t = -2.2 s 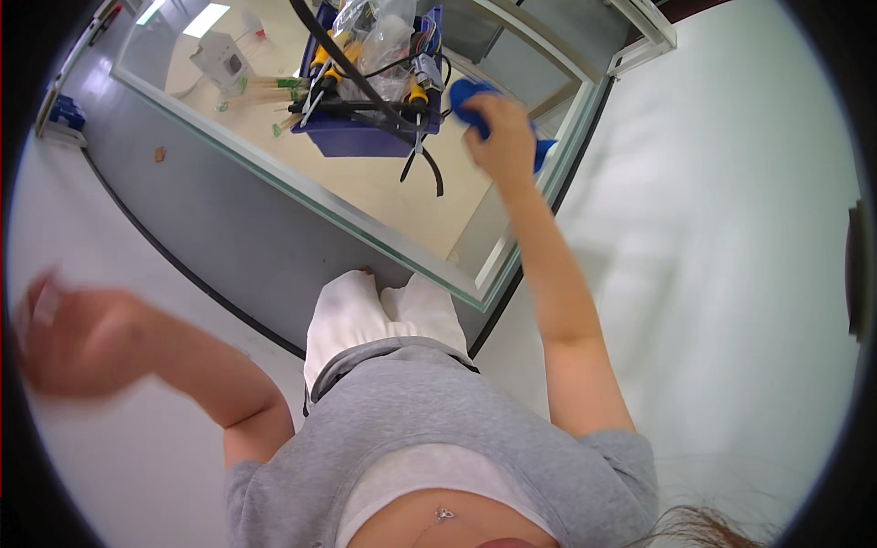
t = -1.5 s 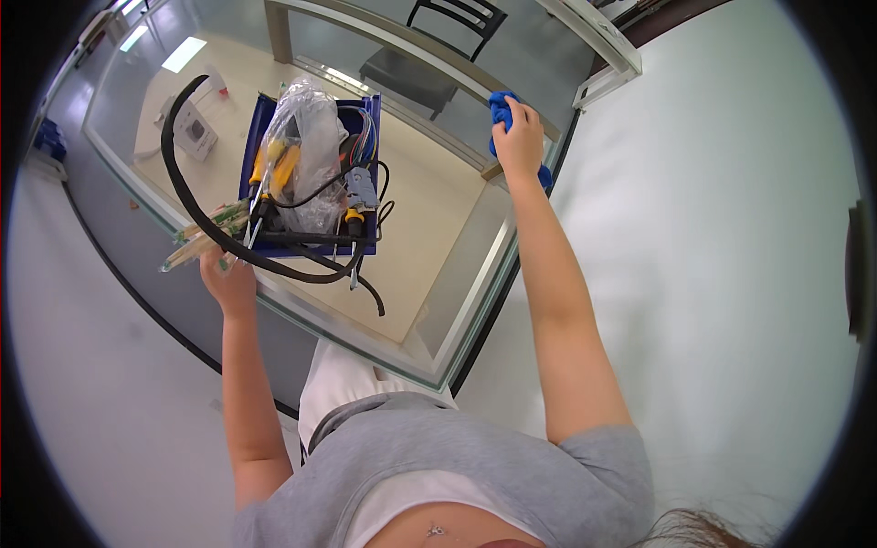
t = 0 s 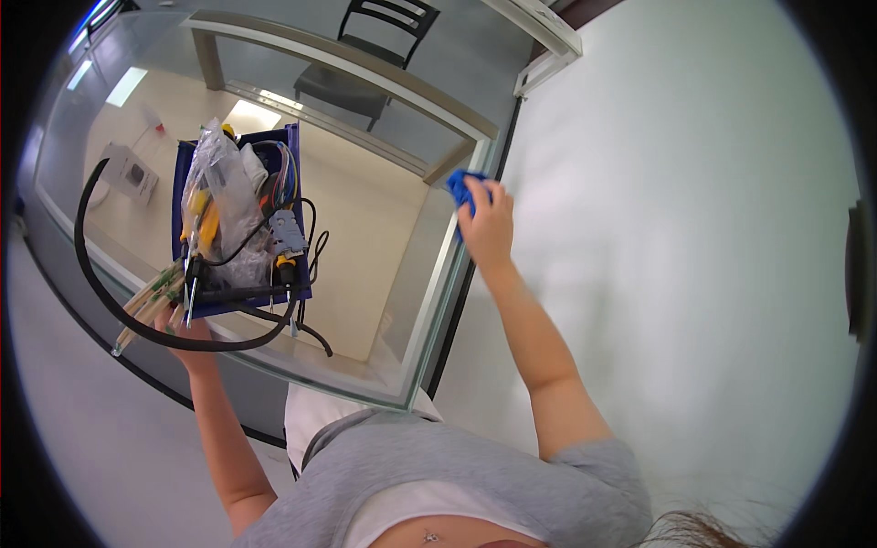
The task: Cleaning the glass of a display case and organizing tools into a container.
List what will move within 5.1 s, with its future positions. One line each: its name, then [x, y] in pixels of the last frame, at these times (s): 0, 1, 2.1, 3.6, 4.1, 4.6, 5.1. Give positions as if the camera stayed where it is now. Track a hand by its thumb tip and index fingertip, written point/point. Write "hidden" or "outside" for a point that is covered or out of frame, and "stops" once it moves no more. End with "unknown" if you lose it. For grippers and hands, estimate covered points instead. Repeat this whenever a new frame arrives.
blue cleaning cloth: [467, 193] [405, 284] [363, 325] [380, 329] [328, 348] [373, 296] [441, 268]
left hand: [181, 289]/[178, 280] [184, 294]/[177, 272] [188, 275]/[183, 260] [186, 268]/[188, 258] [182, 268]/[186, 258] [189, 265]/[188, 251] [193, 260]/[191, 243]
right hand: [467, 204]/[469, 181] [412, 305]/[403, 278] [377, 332]/[353, 296] [397, 332]/[369, 305] [351, 353]/[323, 326] [379, 307]/[372, 271] [435, 273]/[438, 239]

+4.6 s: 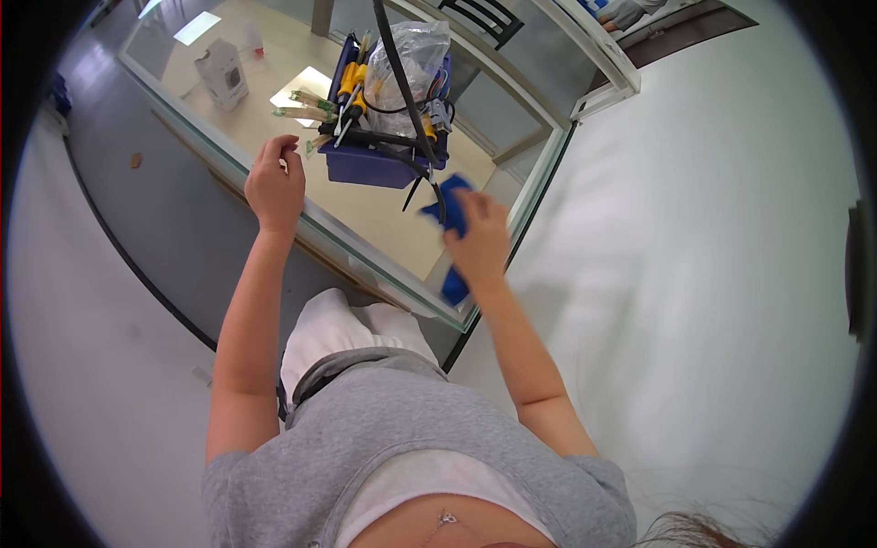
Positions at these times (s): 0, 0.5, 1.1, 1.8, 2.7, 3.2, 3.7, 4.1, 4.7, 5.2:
blue cleaning cloth: [452, 219] [510, 215] [466, 245] [462, 231] [409, 246] [477, 235] [407, 245] [296, 188] [257, 143] [286, 75]
left hand: [289, 148]/[294, 137] [295, 145]/[299, 131] [291, 151]/[297, 144] [294, 150]/[300, 142] [289, 148]/[292, 141] [280, 146]/[279, 141] [279, 150]/[284, 138] [227, 177]/[232, 165] [205, 196]/[213, 193] [199, 228]/[206, 227]
right hand: [454, 232]/[458, 195] [504, 219]/[513, 188] [466, 258]/[465, 224] [454, 245]/[456, 210] [417, 262]/[412, 228] [474, 251]/[475, 218] [408, 273]/[400, 229] [292, 212]/[278, 167] [258, 158]/[246, 130] [282, 53]/[286, 40]

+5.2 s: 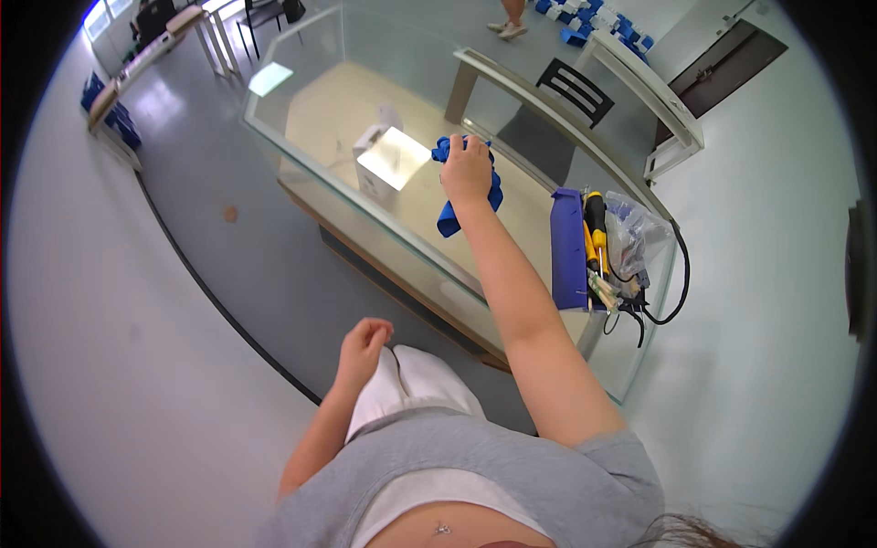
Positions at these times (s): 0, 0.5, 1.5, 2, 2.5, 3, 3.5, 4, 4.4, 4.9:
blue cleaning cloth: [460, 181] [472, 257] [480, 148] [488, 170] [392, 144] [510, 149] [467, 185] [426, 134] [490, 172] [420, 146]
left hand: [384, 330]/[390, 328] [420, 308]/[425, 304] [375, 167]/[374, 136] unknown
right hand: [454, 157]/[456, 143] [466, 273]/[455, 249] [467, 146]/[472, 126] [484, 172]/[484, 151] [388, 148]/[386, 129] [504, 130]/[512, 119] [461, 192]/[461, 165] [417, 129]/[420, 113] [487, 171]/[492, 147] [417, 144]/[418, 122]

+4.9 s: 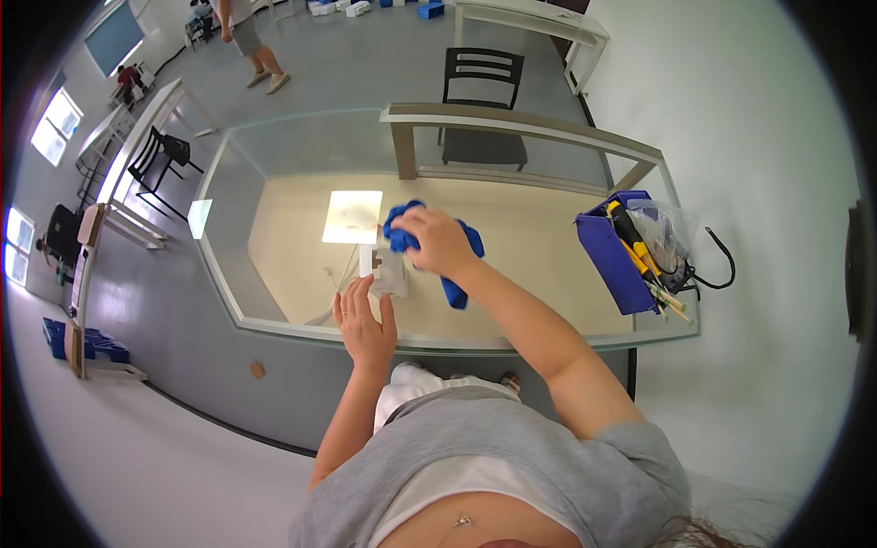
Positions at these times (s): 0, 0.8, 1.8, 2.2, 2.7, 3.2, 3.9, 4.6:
blue cleaning cloth: [422, 240] [477, 220] [528, 181] [502, 278] [529, 193] [500, 218] [521, 187] [536, 177]
left hand: [385, 296]/[370, 277] [391, 297]/[378, 279] [388, 299]/[383, 292] [390, 297]/[380, 282] [400, 301]/[372, 269] [400, 299]/[371, 269] [399, 301]/[373, 272] [405, 303]/[381, 276]
right hand: [417, 239]/[405, 218] [467, 215]/[468, 190] [520, 167]/[528, 150] [500, 282]/[495, 254] [523, 176]/[532, 158] [495, 209]/[495, 186] [516, 171]/[524, 154] [530, 164]/[533, 150]

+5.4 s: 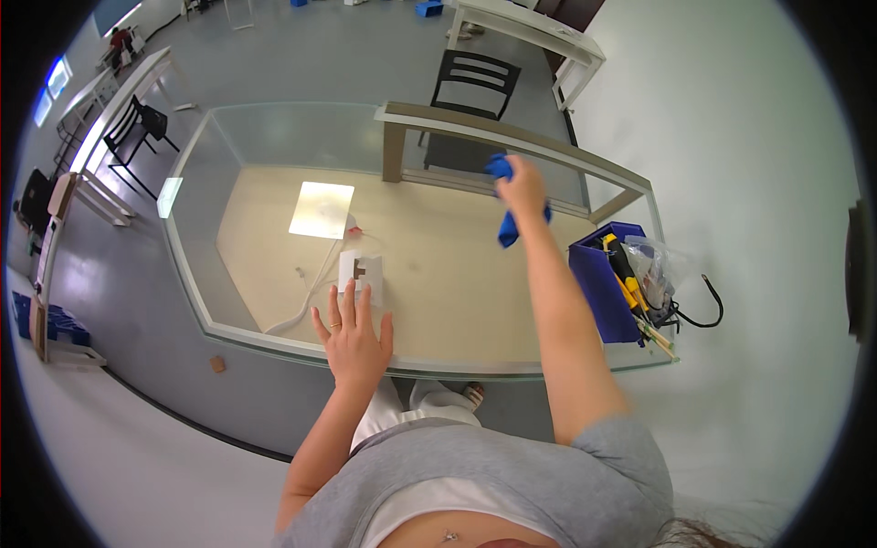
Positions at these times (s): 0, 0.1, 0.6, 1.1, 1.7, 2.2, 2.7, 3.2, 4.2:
blue cleaning cloth: [510, 193] [483, 211] [497, 240] [339, 225] [507, 260] [468, 203] [427, 229] [466, 189] [456, 171]
left hand: [383, 317]/[363, 288] [383, 316]/[361, 284] [382, 318]/[357, 285] [386, 324]/[361, 297] [254, 303]/[223, 287] unknown
right hand: [505, 178]/[506, 161] [476, 204]/[472, 184] [492, 234]/[489, 206] [326, 228]/[312, 207] [501, 256]/[497, 228] [451, 180]/[458, 162] [415, 218]/[409, 193] [411, 184]/[411, 176] [408, 175]/[405, 170]

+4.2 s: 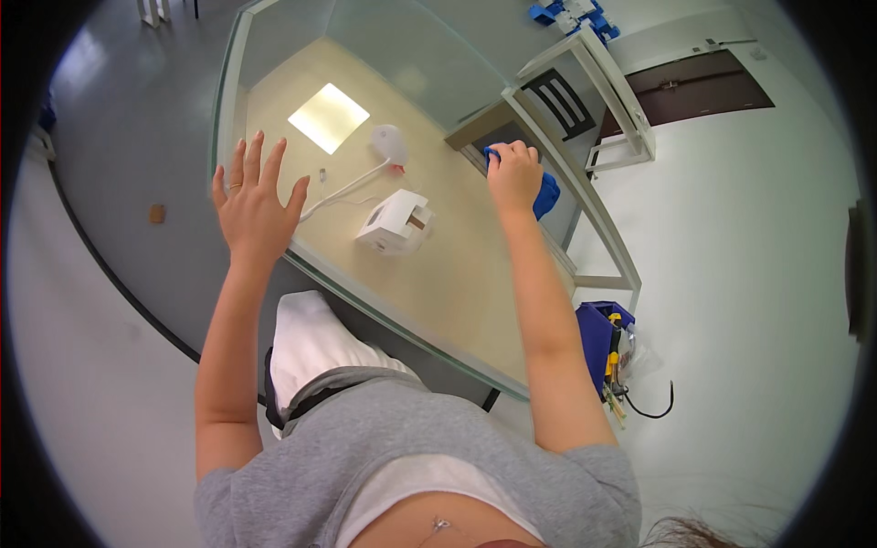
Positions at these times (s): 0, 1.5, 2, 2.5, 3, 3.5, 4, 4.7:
blue cleaning cloth: [533, 186] [530, 191] [530, 190] [525, 197] [523, 201] [529, 196] [527, 190] [524, 180]
right hand: [489, 159]/[491, 153] [486, 163]/[487, 157] [489, 163]/[488, 152] [486, 174]/[484, 163] [484, 179]/[481, 167] [487, 166]/[484, 155] [485, 157]/[484, 148] [487, 141]/[488, 135]

